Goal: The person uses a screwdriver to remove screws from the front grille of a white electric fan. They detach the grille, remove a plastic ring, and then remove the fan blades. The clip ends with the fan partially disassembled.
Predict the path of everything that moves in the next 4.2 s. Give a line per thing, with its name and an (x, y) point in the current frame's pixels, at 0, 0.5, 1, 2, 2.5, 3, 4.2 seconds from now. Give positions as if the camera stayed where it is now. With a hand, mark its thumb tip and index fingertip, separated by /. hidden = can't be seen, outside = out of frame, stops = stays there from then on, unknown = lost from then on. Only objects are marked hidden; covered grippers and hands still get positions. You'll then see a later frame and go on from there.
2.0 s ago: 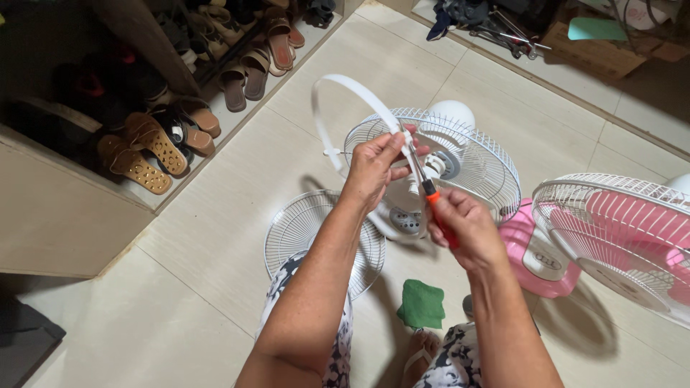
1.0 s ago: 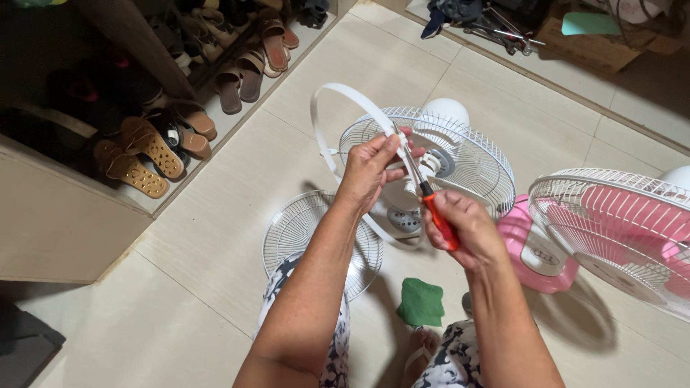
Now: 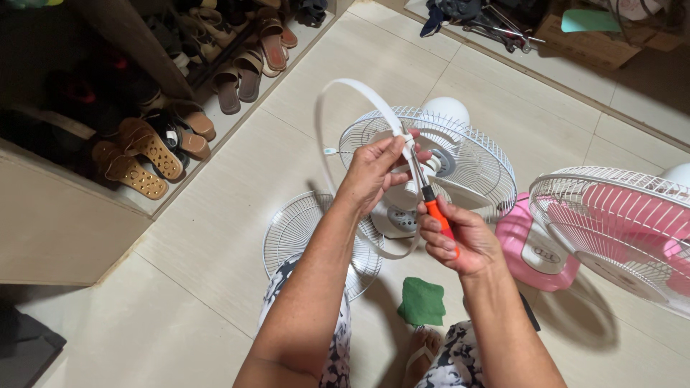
white plastic fan ring: (394, 123) (397, 148) (395, 148) (384, 124) (385, 122) (385, 126) (387, 130)
orange-handled screwdriver: (430, 200) (457, 191) (455, 187) (439, 194) stops
left hand: (400, 139)/(416, 135) (382, 131)/(403, 130) (376, 132)/(398, 132) (393, 138)/(410, 132) (396, 140)/(414, 136) (394, 140)/(410, 134) (400, 144)/(414, 141)
right hand: (447, 199)/(424, 210) (455, 202)/(461, 188) (455, 196)/(461, 180) (437, 204)/(448, 195) (436, 202)/(439, 200) (434, 209)/(448, 194) (438, 202)/(441, 194)

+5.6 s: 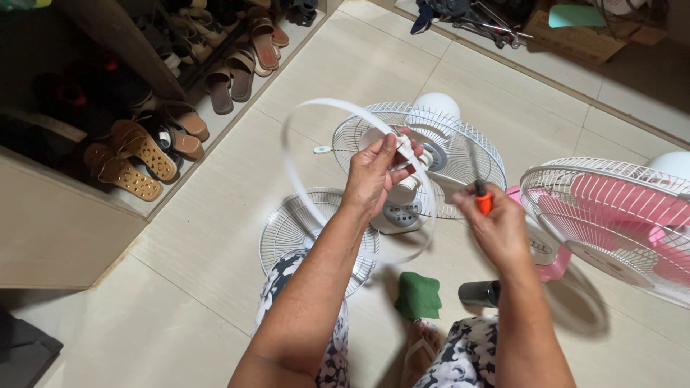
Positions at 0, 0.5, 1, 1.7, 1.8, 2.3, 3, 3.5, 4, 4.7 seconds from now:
white plastic fan ring: (384, 127) (375, 122) (362, 122) (362, 122) (362, 122) (361, 120) (378, 121) (370, 115) stops
orange-handled screwdriver: (482, 194) (426, 205) (403, 205) (406, 200) (405, 198) (400, 198) (420, 190) (414, 187) stops
left hand: (390, 137)/(409, 133) (365, 130)/(393, 133) (354, 129)/(383, 144) (359, 132)/(385, 144) (360, 132)/(385, 144) (357, 132)/(384, 143) (377, 128)/(398, 133) (370, 125)/(391, 120) stops
right hand: (458, 196)/(461, 193) (440, 208)/(417, 216) (418, 210)/(395, 220) (422, 204)/(402, 214) (420, 203)/(400, 214) (402, 205)/(395, 211) (428, 196)/(425, 201) (435, 197)/(403, 198) (427, 198)/(404, 193) (447, 191)/(412, 195)

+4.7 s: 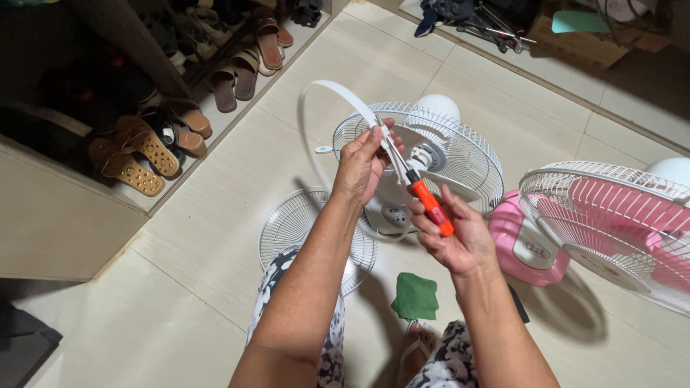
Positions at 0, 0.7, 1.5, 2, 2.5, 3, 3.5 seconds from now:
right hand: (447, 189)/(413, 193) (437, 196)/(411, 201) (436, 194)/(413, 200) (413, 197)/(419, 182) (432, 189)/(405, 199) (423, 191)/(417, 191) (441, 185)/(421, 192)

